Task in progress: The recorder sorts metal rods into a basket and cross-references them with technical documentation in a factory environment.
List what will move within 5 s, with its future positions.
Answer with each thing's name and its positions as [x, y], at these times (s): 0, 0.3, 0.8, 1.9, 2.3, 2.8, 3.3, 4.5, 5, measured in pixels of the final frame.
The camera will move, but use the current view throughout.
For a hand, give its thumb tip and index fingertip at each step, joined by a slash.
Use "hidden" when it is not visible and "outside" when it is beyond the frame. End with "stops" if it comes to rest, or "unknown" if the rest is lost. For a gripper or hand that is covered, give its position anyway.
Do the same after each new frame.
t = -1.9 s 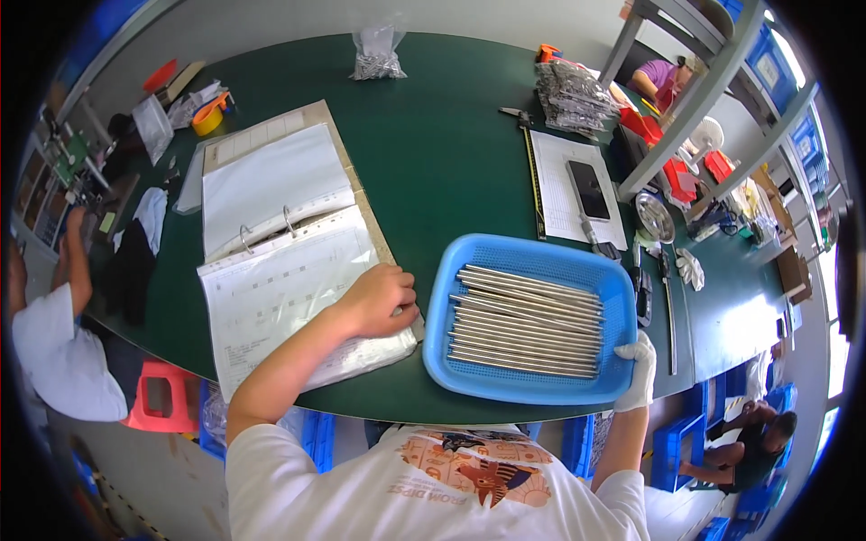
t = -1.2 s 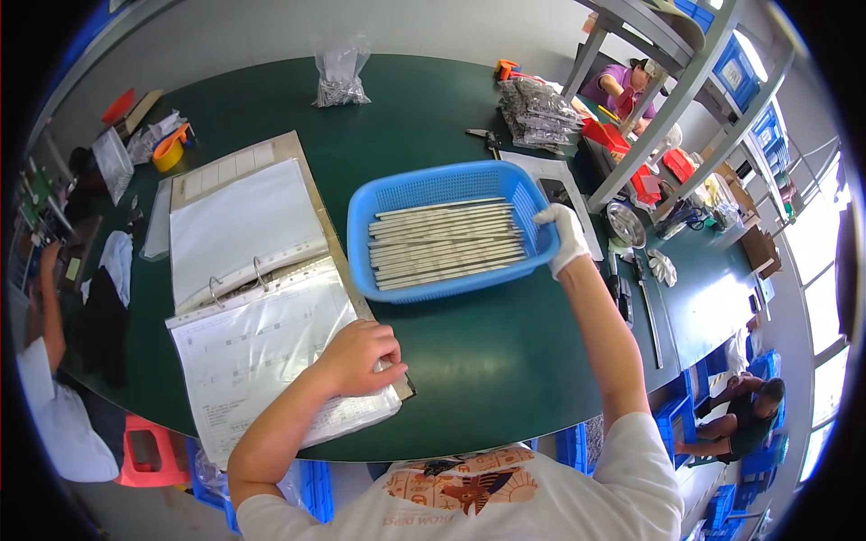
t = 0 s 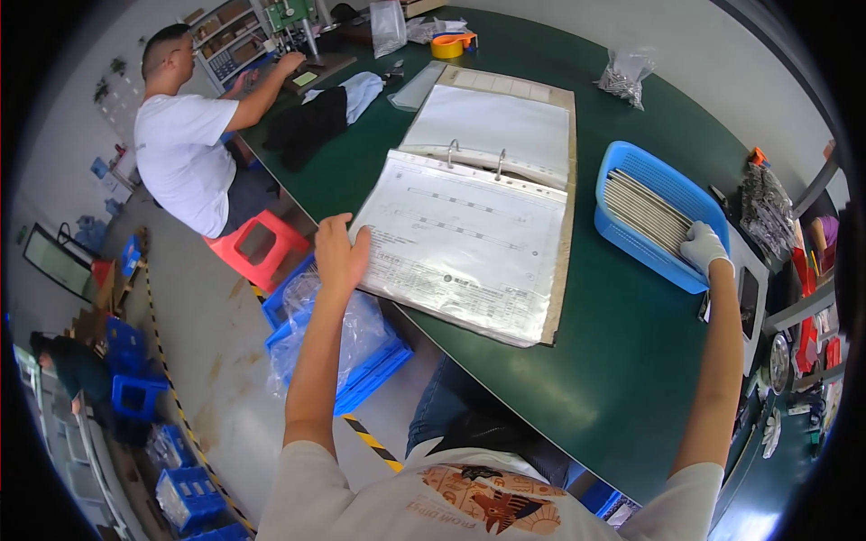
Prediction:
left hand: [370, 234]/[358, 218] [377, 243]/[359, 226] [391, 273]/[362, 247] [375, 265]/[367, 251] [395, 281]/[396, 273] stops
right hand: [687, 243]/[690, 236] [689, 252]/[689, 249] [704, 233]/[708, 239] [580, 308]/[585, 297] [582, 308]/[591, 303] [583, 306]/[592, 301] [574, 310]/[585, 306] [580, 304]/[584, 300] [580, 304]/[584, 301]

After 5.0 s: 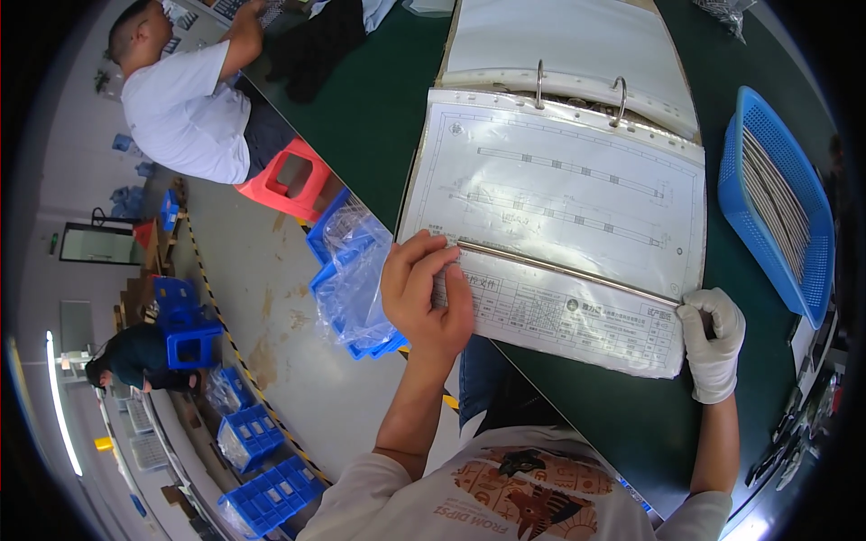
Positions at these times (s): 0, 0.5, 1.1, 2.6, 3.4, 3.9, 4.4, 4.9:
right hand: [685, 308]/[691, 307] [684, 308]/[690, 308] [684, 308]/[690, 308] [683, 314]/[683, 304] [685, 313]/[684, 303] [688, 315]/[687, 303] [685, 331]/[676, 312] [689, 328]/[679, 314]

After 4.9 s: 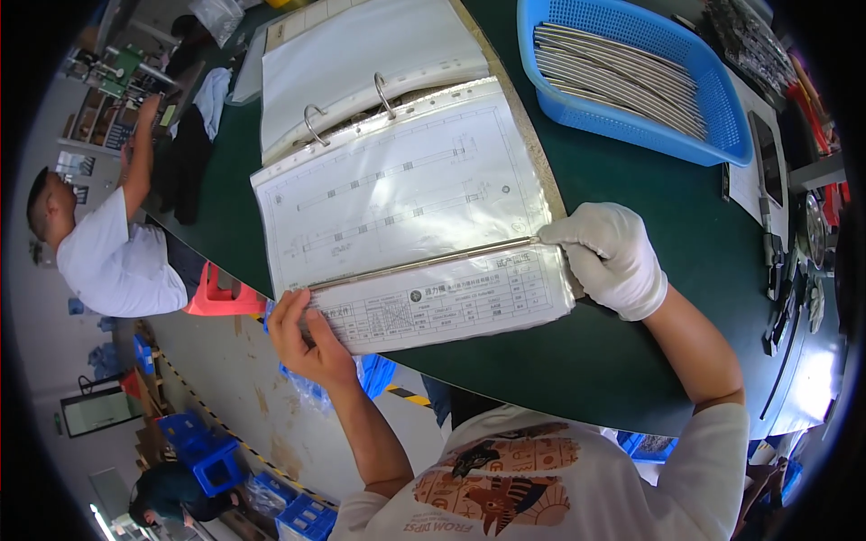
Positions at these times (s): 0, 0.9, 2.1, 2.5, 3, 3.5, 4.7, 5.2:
left hand: [309, 311]/[303, 292] [310, 311]/[304, 293] [313, 312]/[307, 294] [316, 311]/[310, 293] [316, 310]/[308, 287] [317, 310]/[307, 288] [328, 310]/[314, 286] [330, 306]/[317, 283]
right hand: [577, 247]/[555, 241] [578, 247]/[554, 242] [580, 214]/[578, 187] [564, 247]/[557, 237] [568, 235]/[564, 223] [558, 249]/[548, 229] [540, 269]/[518, 240] [508, 271]/[488, 242]

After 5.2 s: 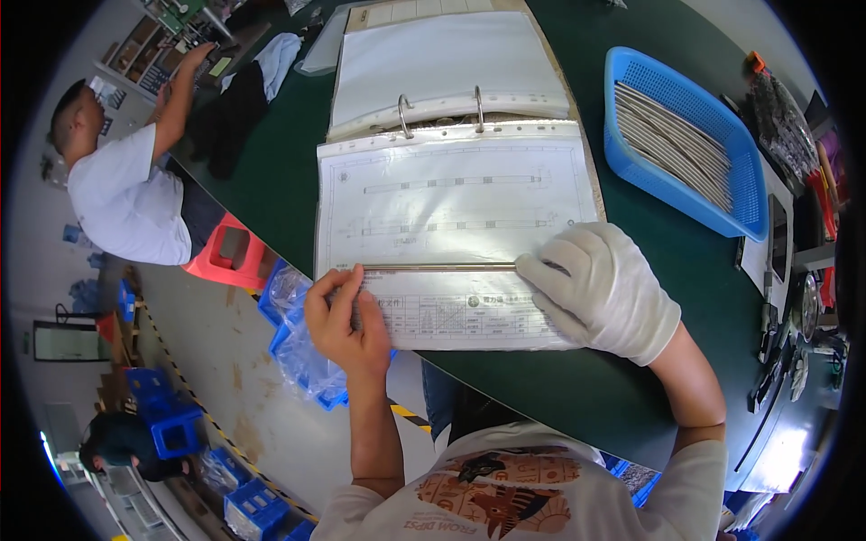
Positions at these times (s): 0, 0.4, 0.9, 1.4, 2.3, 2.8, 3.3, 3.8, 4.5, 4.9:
metal rod: [468, 268] [470, 269] [470, 268] [469, 265] [474, 265] [479, 266] [476, 264] [504, 297] [518, 301] [522, 282]
left hand: [364, 296]/[358, 270] [365, 297]/[360, 272] [368, 296]/[360, 272] [368, 293]/[363, 270] [374, 293]/[367, 271] [367, 290]/[365, 269] [361, 285]/[361, 265] [353, 305]/[343, 286] [345, 301]/[340, 274] [341, 246]/[340, 229]
right hand: [554, 295]/[545, 266] [533, 295]/[521, 269] [518, 295]/[506, 268] [507, 294]/[491, 263] [444, 292]/[423, 261] [434, 289]/[412, 263] [568, 271]/[578, 267] [583, 328]/[615, 330] [613, 313]/[620, 313] [613, 304]/[620, 307]

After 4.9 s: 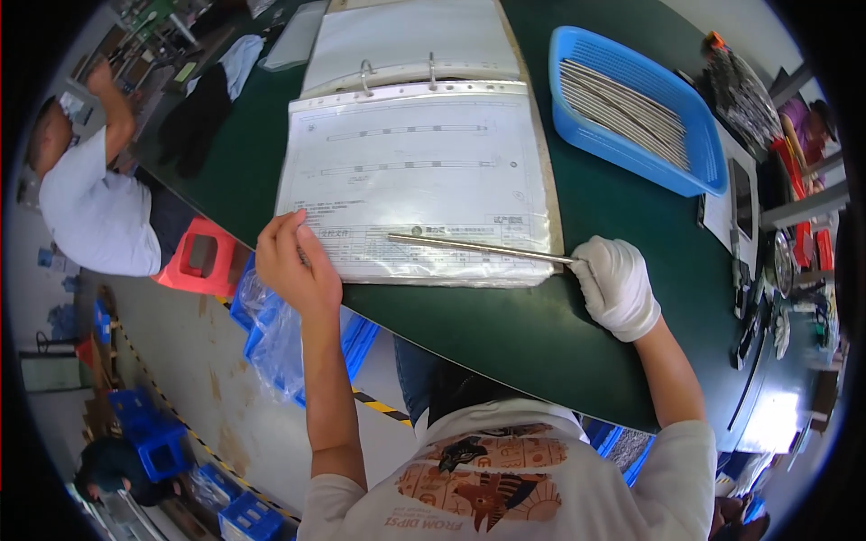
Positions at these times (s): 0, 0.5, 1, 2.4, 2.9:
metal rod: [483, 249] [644, 130] [665, 140] hidden hidden
left hand: [303, 229]/[301, 212] [304, 242]/[297, 219] [444, 324]/[440, 276] [669, 277]/[686, 227] [602, 96]/[599, 90]
right hand: [577, 262]/[584, 264] [677, 195]/[681, 205] [546, 338]/[544, 318] [758, 328]/[765, 326] [736, 256]/[741, 243]

